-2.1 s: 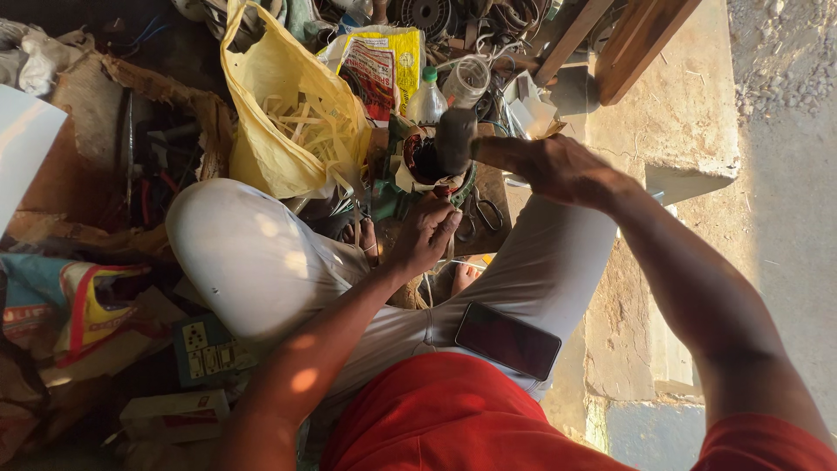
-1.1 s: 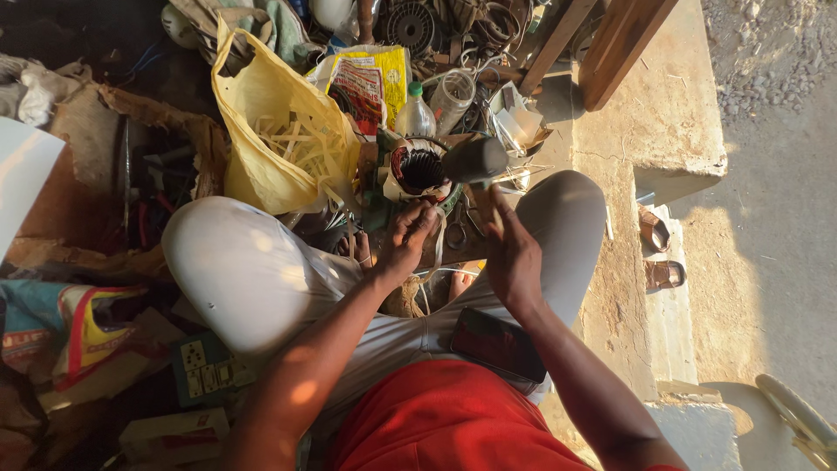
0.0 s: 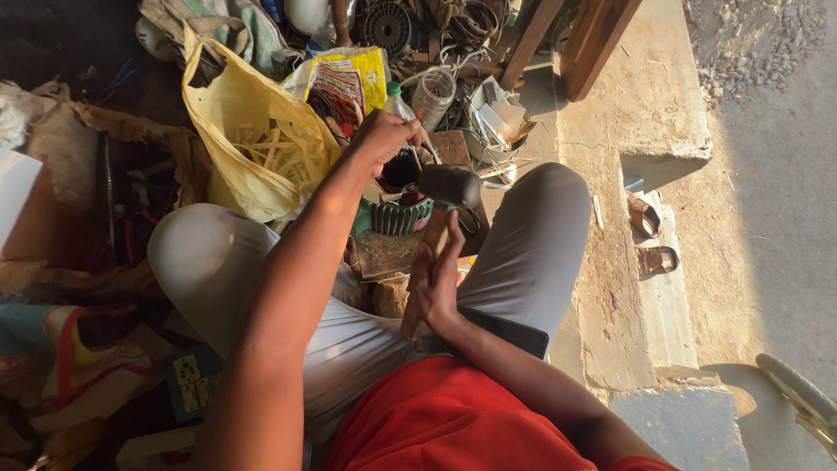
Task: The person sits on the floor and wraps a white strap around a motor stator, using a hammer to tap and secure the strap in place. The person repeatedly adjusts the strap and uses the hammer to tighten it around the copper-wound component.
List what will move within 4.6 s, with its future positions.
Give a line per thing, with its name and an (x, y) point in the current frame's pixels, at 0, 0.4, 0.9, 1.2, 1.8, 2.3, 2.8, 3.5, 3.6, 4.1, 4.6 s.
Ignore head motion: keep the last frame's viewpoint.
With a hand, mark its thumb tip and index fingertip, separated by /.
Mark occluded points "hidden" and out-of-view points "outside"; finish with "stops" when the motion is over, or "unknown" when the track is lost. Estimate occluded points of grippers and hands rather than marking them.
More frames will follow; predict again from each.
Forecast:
black mallet with wooden handle: (442, 205) (473, 199) (473, 184) (463, 178) (470, 175) (454, 155) (475, 159) (445, 120) (443, 121) (448, 144) (448, 144)
white cloth strap: (429, 144) (444, 163) (439, 161) (425, 134) (438, 156) (446, 199) (443, 164) (442, 207) (434, 220) (435, 230) (589, 251)
green motor stator with copper windings: (399, 194) (411, 183) (407, 186) (406, 183) (408, 182) (410, 183) (411, 186) (409, 178) stops
left hand: (420, 118)/(415, 141) (412, 113)/(412, 136) (406, 116)/(409, 134) (407, 116)/(410, 137) (409, 111)/(412, 134) (411, 114)/(415, 135) (409, 117)/(410, 141) (467, 256)/(457, 262) (457, 263)/(449, 266) (447, 254)/(447, 266) (435, 252)/(422, 269)
right hand: (426, 253)/(457, 213) (446, 239)/(475, 209) (460, 220)/(488, 186) (458, 215)/(479, 175) (467, 214)/(489, 177) (469, 209)/(464, 155) (472, 211)/(486, 163) (465, 155)/(450, 125) (458, 161)/(449, 127) (459, 285)/(454, 244) (749, 232)/(748, 220)

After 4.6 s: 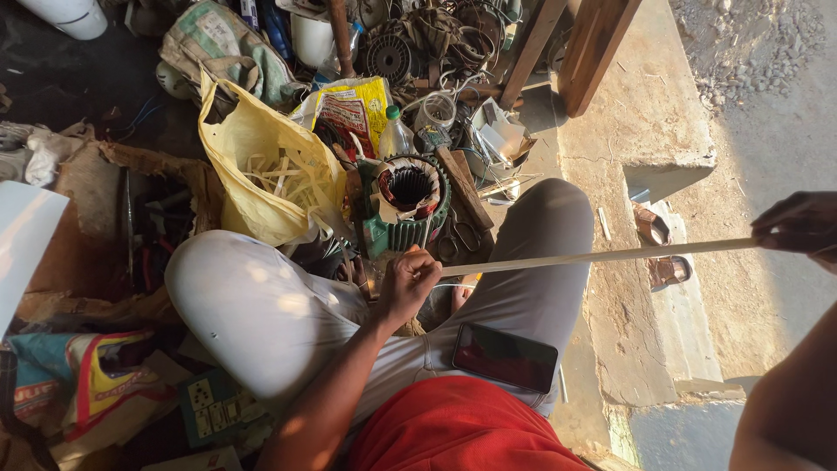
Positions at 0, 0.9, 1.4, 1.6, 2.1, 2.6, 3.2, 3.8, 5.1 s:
white cloth strap: (588, 258) (539, 316) (525, 317) (529, 317) (512, 309) (501, 272) (457, 217) (442, 212) (438, 215)
left hand: (437, 263)/(425, 280) (450, 257)/(447, 239) (447, 254)/(443, 263) (447, 252)/(442, 261) (426, 238)/(431, 250) (463, 235)/(446, 246) (460, 241)/(441, 248) (458, 241)/(445, 245) (462, 251)/(450, 247)
right hand: (748, 233)/(747, 221) (518, 239)/(516, 232) (486, 242)/(466, 226) (468, 257)/(458, 235) (476, 218)/(473, 208) (438, 157)/(431, 154) (435, 174)/(424, 168) (438, 182)/(427, 177) (434, 180)/(418, 179)

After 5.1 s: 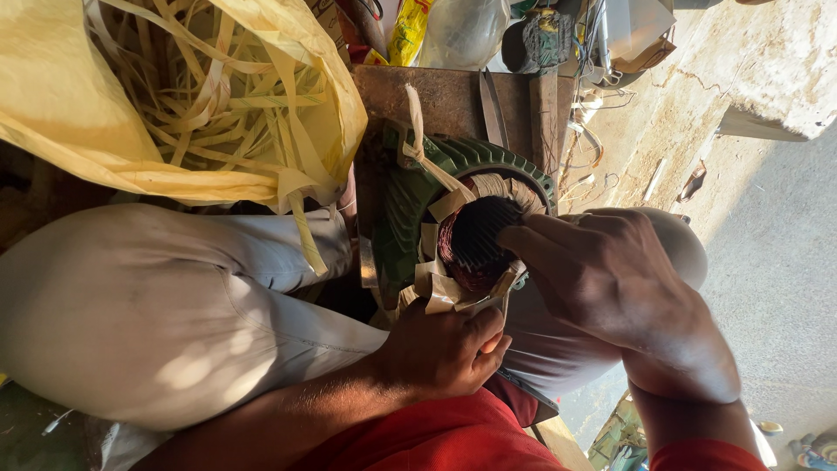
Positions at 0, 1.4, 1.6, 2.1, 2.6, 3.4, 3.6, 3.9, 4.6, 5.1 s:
white cloth strap: (502, 290) (519, 313) (520, 309) (512, 291) (492, 311) (496, 305) (495, 307) (499, 314) (506, 312) (534, 255)
left hand: (503, 341)/(490, 329) (538, 354)/(533, 330) (548, 363)/(534, 333) (526, 319)/(534, 300) (485, 338)/(501, 330) (492, 334)/(499, 323) (496, 338)/(500, 330) (498, 343)/(500, 332) (503, 345)/(517, 327) (508, 351)/(521, 326)
right hand: (534, 243)/(510, 235) (492, 234)/(479, 222) (500, 206)/(481, 185) (491, 219)/(478, 211) (511, 288)/(537, 248) (516, 217)/(519, 210) (508, 211)/(494, 193) (508, 212)/(493, 214) (557, 265)/(575, 250) (530, 304)/(532, 297)

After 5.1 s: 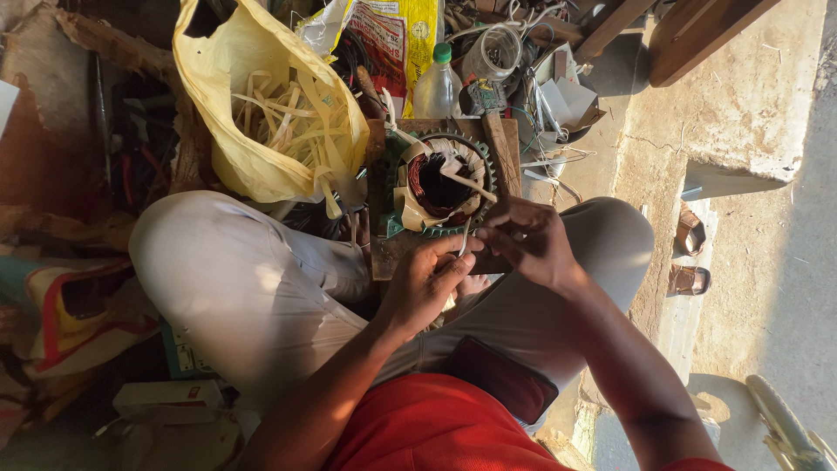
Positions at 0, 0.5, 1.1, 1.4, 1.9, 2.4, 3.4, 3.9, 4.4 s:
white cloth strap: (471, 190) (468, 245) (506, 278) (470, 218) (461, 203) (456, 172) (464, 148) (470, 163) (471, 169)
left hand: (470, 259)/(482, 251) (478, 265)/(485, 239) (461, 235)/(483, 227) (459, 228)/(481, 219) (402, 210)/(426, 188) (445, 107)/(461, 96) (465, 218)/(459, 132) (470, 212)/(467, 136) (468, 210)/(478, 141)
right hand: (485, 234)/(486, 230) (464, 284)/(456, 275) (530, 290)/(561, 258) (481, 279)/(484, 268) (466, 286)/(480, 292) (458, 444)/(446, 391) (478, 199)/(479, 168) (478, 200)/(492, 162) (485, 207)/(496, 161)

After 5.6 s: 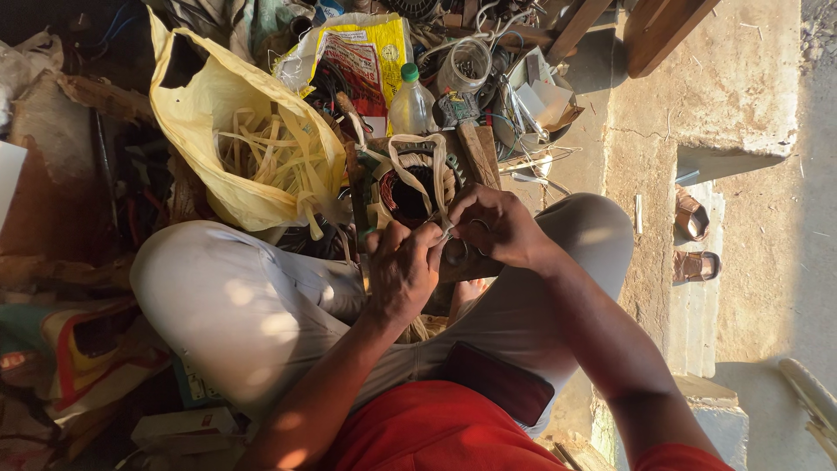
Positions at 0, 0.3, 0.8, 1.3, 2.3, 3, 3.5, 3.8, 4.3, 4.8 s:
white cloth strap: (435, 164) (437, 162) (435, 163) (434, 164) (429, 166) (433, 169) (430, 178) (439, 307) (485, 263) (511, 301)
left hand: (445, 237)/(435, 224) (441, 240)/(422, 220) (437, 238)/(412, 221) (444, 238)/(419, 197) (430, 230)/(405, 206) (425, 220)/(417, 231) (430, 230)/(425, 228) stops
right hand: (455, 234)/(453, 219) (456, 236)/(449, 213) (451, 231)/(452, 206) (449, 227)/(455, 204) (428, 213)/(448, 200) (449, 243)/(458, 244) (411, 258)/(408, 268) (476, 438)/(472, 440) (470, 278)/(511, 212) (475, 260)/(460, 277)

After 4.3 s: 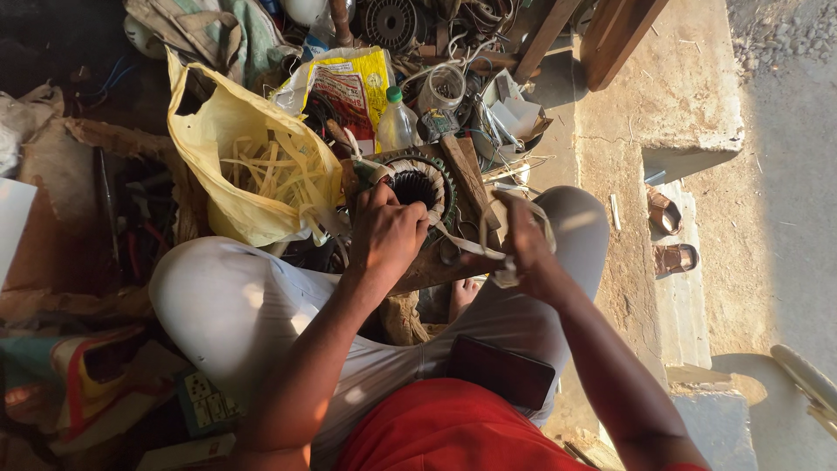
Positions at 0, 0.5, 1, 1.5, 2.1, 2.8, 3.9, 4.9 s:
black mallet with wooden handle: (455, 154) (455, 154) (455, 154) (455, 154) (455, 154) (455, 145) (477, 248) (440, 206)
white cloth strap: (477, 249) (503, 274) (501, 321) (501, 334) (493, 336) (460, 226) (430, 340) (475, 282)
left hand: (425, 224)/(420, 224) (425, 223)/(419, 222) (446, 222)/(432, 218) (433, 228)/(430, 211) (441, 237)/(441, 218) (423, 269)/(425, 265) (404, 258)/(410, 270) (399, 250)/(407, 268)
right hand: (465, 264)/(495, 200) (468, 240)/(456, 259) (443, 266)/(463, 281) (439, 282)/(460, 293) (426, 278)/(438, 290) (455, 154)/(472, 137) (463, 281)/(471, 263) (464, 234)/(453, 205)

